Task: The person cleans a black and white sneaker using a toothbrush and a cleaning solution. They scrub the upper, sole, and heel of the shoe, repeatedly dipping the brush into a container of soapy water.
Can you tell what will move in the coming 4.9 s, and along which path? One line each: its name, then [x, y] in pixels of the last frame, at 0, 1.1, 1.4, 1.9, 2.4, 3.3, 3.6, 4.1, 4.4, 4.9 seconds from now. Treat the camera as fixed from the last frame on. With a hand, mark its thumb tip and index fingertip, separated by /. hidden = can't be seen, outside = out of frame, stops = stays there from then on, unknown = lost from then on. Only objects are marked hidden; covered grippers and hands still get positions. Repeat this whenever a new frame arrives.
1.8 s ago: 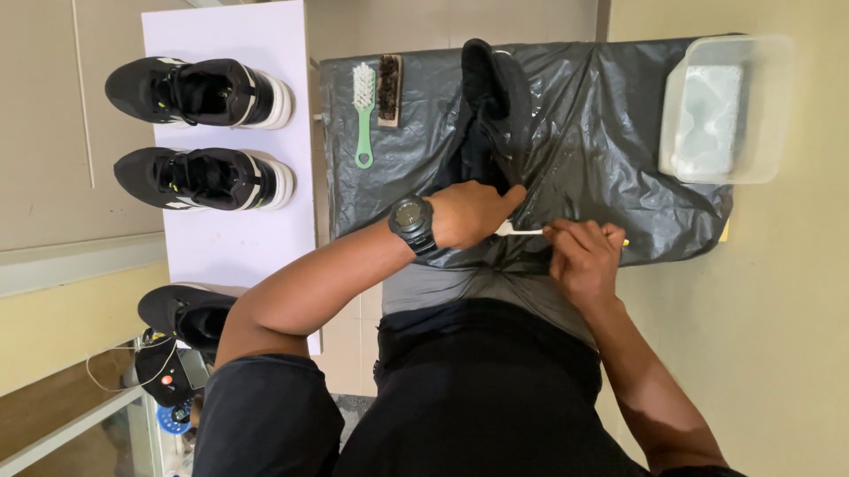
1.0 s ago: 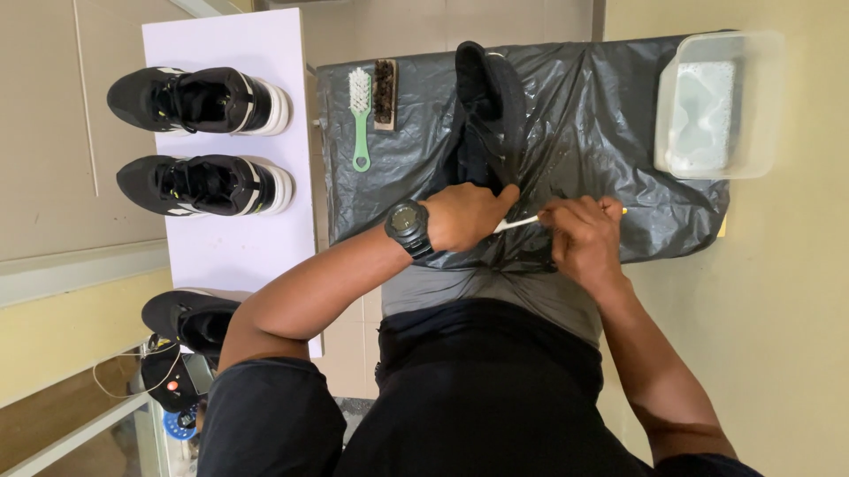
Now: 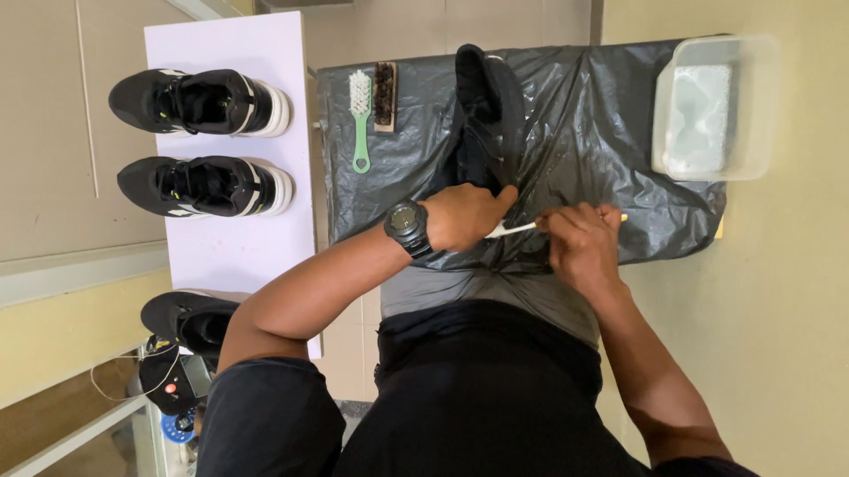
white and yellow toothbrush: [552, 223] [547, 230] [550, 226] [550, 233] [546, 235] [551, 234] [546, 239] [553, 220] [555, 225] [547, 237]
right hand: [549, 219]/[545, 235] [546, 230]/[543, 243] [551, 226]/[539, 236] [548, 231]/[537, 238] [547, 232]/[537, 243] [553, 230]/[541, 240] [546, 237]/[540, 248] [556, 218]/[542, 230] [558, 222]/[545, 234] [548, 235]/[542, 245]

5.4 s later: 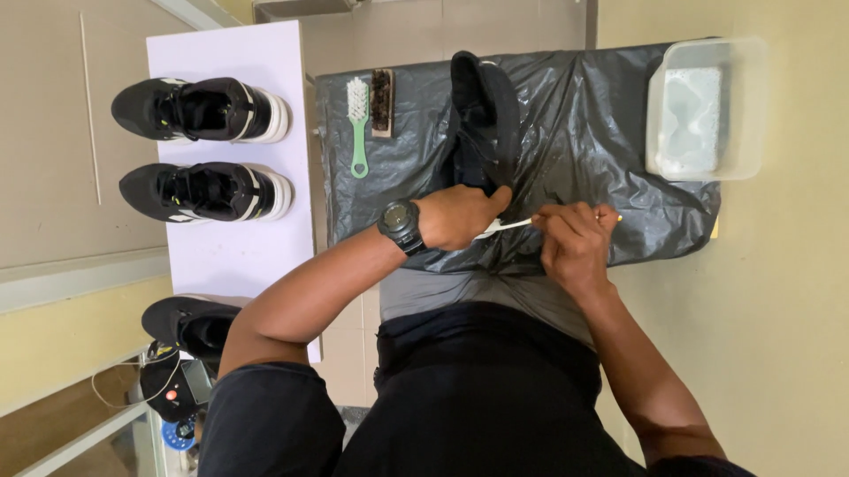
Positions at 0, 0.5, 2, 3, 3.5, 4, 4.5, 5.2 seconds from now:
white and yellow toothbrush: [547, 220] [541, 237] [539, 242] [544, 227] [540, 239] [544, 232] [580, 238] [502, 252]
left hand: [486, 219]/[497, 205] [485, 217]/[495, 205] [483, 227]/[501, 208] [485, 220]/[485, 218] [485, 226]/[487, 220] [479, 230]/[485, 220] [473, 242]/[485, 211] [446, 227]/[460, 206]
right hand: [545, 217]/[539, 232] [540, 236]/[533, 243] [541, 240]/[534, 252] [544, 224]/[537, 239] [540, 241]/[540, 251] [542, 232]/[538, 242] [584, 241]/[585, 233] [503, 259]/[495, 251]

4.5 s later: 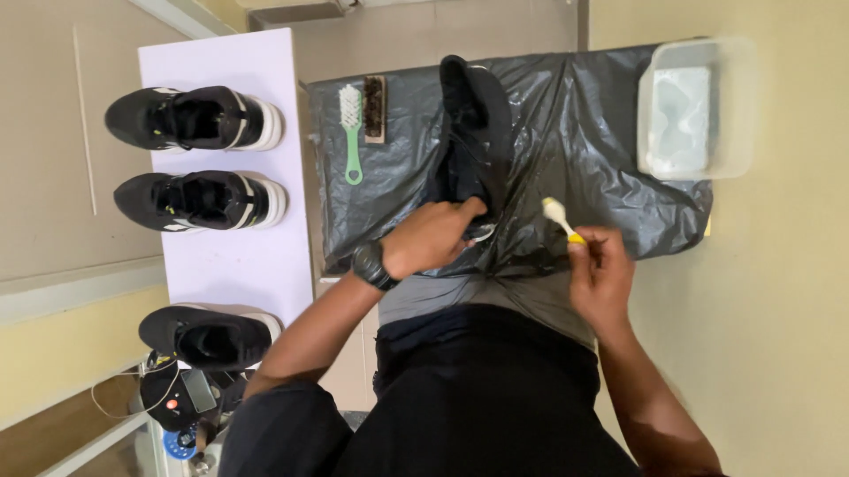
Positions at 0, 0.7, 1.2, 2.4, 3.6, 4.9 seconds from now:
black sneaker with white sole and straps: [474, 146] [463, 152] [448, 155] [419, 155] [430, 158] [489, 198]
white and yellow toothbrush: [574, 238] [497, 255] [504, 235] [503, 92] [506, 261] [704, 134]
left hand: [468, 245]/[479, 214] [441, 231]/[454, 210] [447, 235]/[437, 217] [447, 242]/[424, 198] [455, 255]/[427, 199] [423, 222]/[450, 216]
right hand: [579, 241]/[579, 234] [499, 261]/[490, 254] [500, 241]/[501, 244] [500, 92]/[497, 97] [503, 261]/[496, 260] [734, 169]/[708, 135]

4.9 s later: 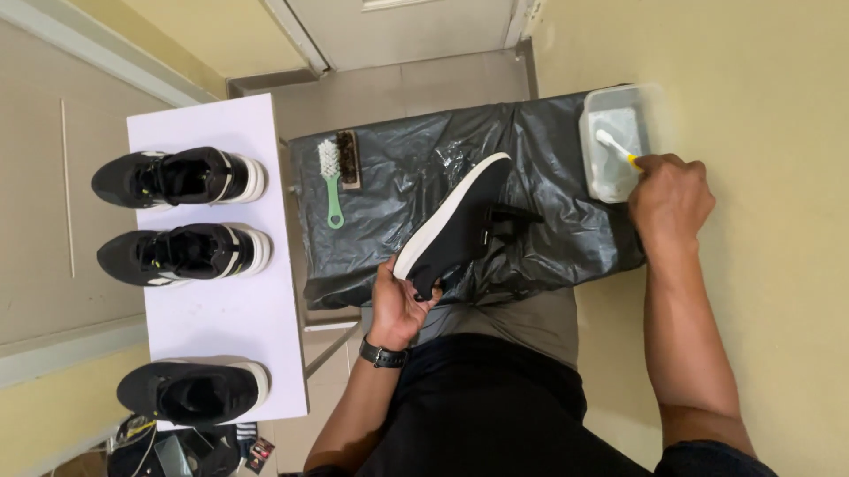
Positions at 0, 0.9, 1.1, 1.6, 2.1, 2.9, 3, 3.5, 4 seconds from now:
black sneaker with white sole and straps: [458, 228] [445, 230] stops
white and yellow toothbrush: [634, 160] [620, 149] [619, 149] [582, 201] [485, 234] [434, 276] [447, 264] [424, 280] [494, 231]
left hand: [400, 255]/[423, 248] [391, 263]/[376, 241] [388, 264]/[361, 244] [427, 293]/[384, 243] [423, 296]/[377, 238] [420, 298]/[379, 241] [419, 297]/[379, 241] [421, 297]/[377, 241] [425, 294]/[386, 242]
right hand: [663, 187]/[639, 161] [647, 177]/[624, 157] [642, 172]/[625, 155] [584, 216]/[587, 197] [496, 252]/[484, 242] [449, 291]/[431, 278] [461, 282]/[445, 270] [442, 296]/[423, 282] [505, 248]/[493, 234]

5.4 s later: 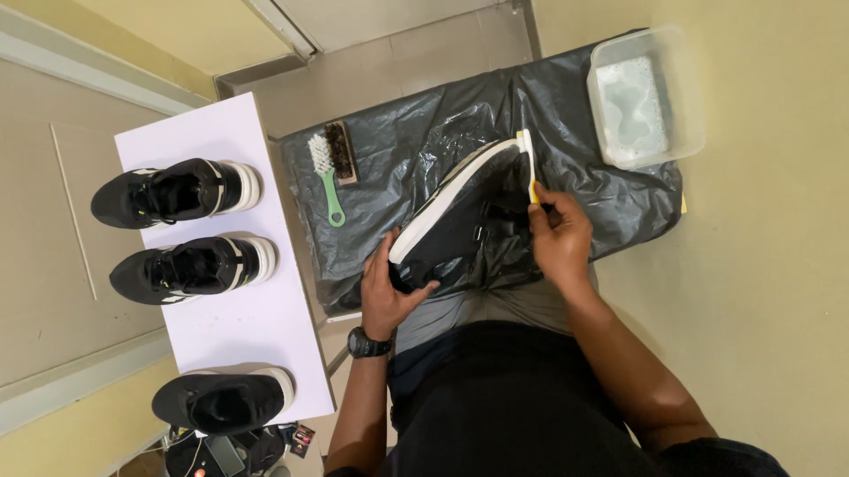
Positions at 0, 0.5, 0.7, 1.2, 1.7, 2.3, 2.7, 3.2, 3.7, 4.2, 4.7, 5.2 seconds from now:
black sneaker with white sole and straps: [458, 216] [455, 214] [453, 213] [455, 213] [453, 217] [453, 214] [453, 217] [454, 215] [454, 217] [454, 216] [452, 215] [443, 205]
white and yellow toothbrush: [533, 189] [519, 198] [503, 211] [490, 228] [514, 193] [459, 268] [506, 213] [450, 275] [493, 225] [448, 276] [519, 205] [658, 124]
right hand: [539, 207]/[537, 198] [525, 213]/[520, 201] [515, 230]/[502, 218] [506, 245]/[492, 237] [526, 209]/[514, 194] [478, 279]/[458, 274] [524, 233]/[501, 215] [473, 294]/[450, 282] [510, 249]/[491, 232] [471, 296]/[447, 283] [532, 224]/[516, 209] [669, 156]/[657, 127]

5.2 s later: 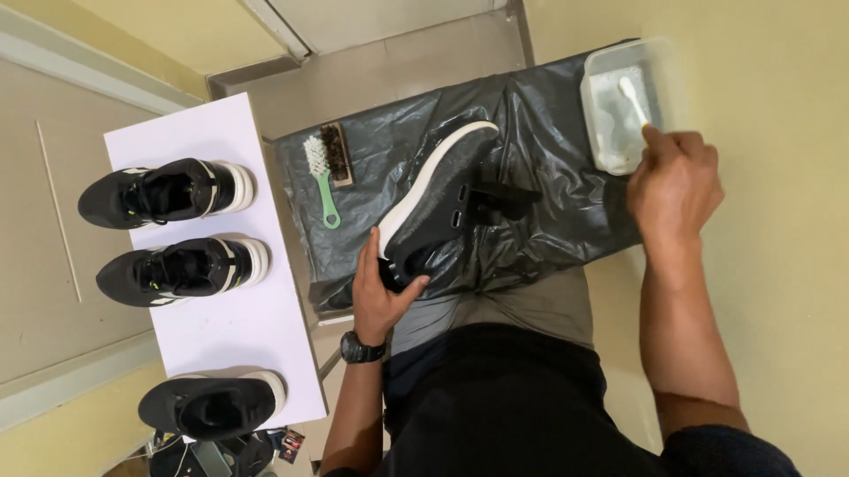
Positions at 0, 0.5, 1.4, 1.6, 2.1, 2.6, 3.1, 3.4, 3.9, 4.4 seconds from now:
black sneaker with white sole and straps: [436, 204] [426, 192] stops
white and yellow toothbrush: [647, 126] [627, 119] [481, 172] [477, 198] [478, 218] [480, 198] [475, 231] [475, 216] [474, 236] [451, 245]
right hand: [659, 157]/[647, 129] [638, 148]/[627, 121] [500, 189]/[482, 178] [497, 212]/[476, 206] [496, 233]/[484, 230] [500, 218]/[481, 204] [491, 245]/[474, 235] [493, 232]/[475, 219] [486, 250]/[474, 239] [469, 265]/[451, 251]

